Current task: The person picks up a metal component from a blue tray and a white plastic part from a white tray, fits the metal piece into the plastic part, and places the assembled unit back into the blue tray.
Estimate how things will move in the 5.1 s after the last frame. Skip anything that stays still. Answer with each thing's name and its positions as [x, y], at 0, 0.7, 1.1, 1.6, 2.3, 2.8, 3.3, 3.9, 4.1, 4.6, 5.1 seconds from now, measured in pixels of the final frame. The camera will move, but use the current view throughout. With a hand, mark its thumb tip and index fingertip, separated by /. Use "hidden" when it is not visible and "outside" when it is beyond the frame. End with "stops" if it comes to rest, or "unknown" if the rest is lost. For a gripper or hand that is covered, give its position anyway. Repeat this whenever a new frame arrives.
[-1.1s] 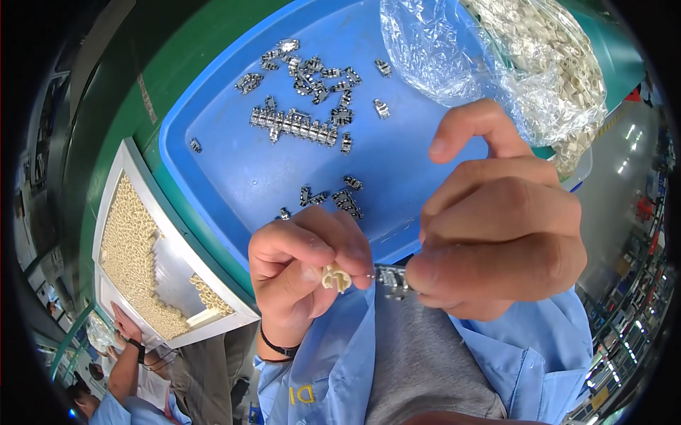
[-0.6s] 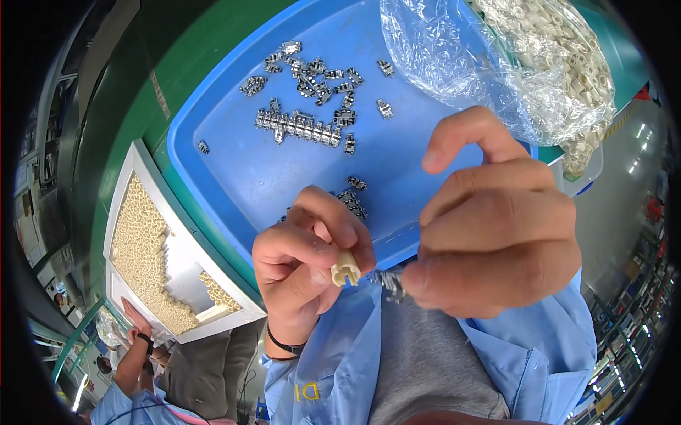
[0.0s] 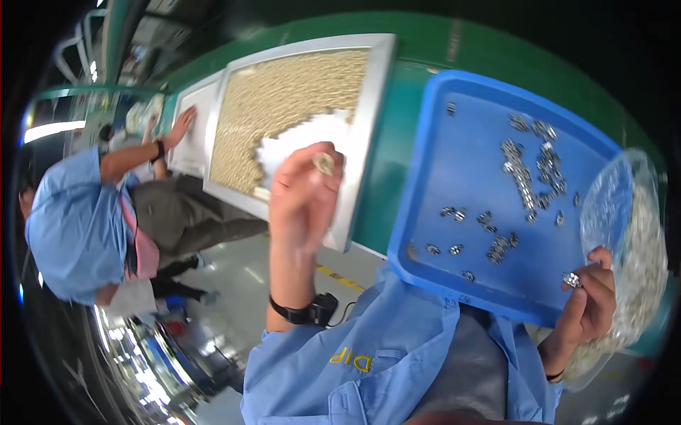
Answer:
small shiny metal component: [572, 280] [584, 202] [566, 189] [570, 232] [568, 290] [580, 272] [584, 263] [582, 247] [583, 256] [529, 288] [535, 279]
cream plastic socket part: hidden hidden hidden hidden hidden hidden [349, 115] [363, 158] [415, 190] [498, 264] [509, 266]
left hand: [315, 176]/[319, 138] [189, 156]/[187, 156] [185, 143]/[182, 146] [179, 144]/[175, 142] [341, 131]/[341, 119] [345, 126]/[344, 115] [348, 123]/[347, 110] [359, 163]/[367, 144] [405, 200]/[416, 178] [491, 269]/[499, 250] [503, 274]/[507, 260]
right hand: [578, 291]/[583, 276] [590, 213]/[591, 198] [573, 200]/[576, 185] [564, 221]/[565, 207] [574, 298]/[578, 289] [584, 283]/[589, 270] [588, 274]/[593, 261] [587, 258]/[591, 246] [588, 264]/[589, 252] [532, 296]/[546, 285] [533, 288]/[550, 281]

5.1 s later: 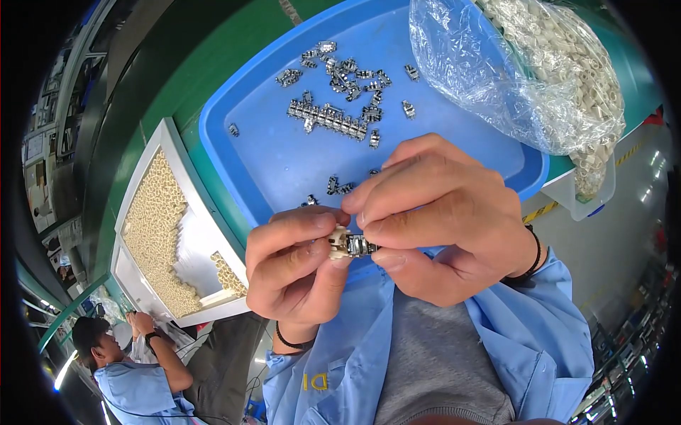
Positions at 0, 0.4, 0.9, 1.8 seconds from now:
small shiny metal component: [361, 245] [352, 238] [393, 210] [340, 198]
cream plastic socket part: [338, 243] [337, 239] [378, 220] [336, 208]
left hand: [346, 251]/[319, 248] [344, 244]/[320, 241] [383, 225]/[365, 210] [347, 217]/[327, 202]
right hand: [382, 246]/[377, 236] [374, 235]/[365, 225] [418, 214]/[392, 187] [549, 47]/[541, 33]

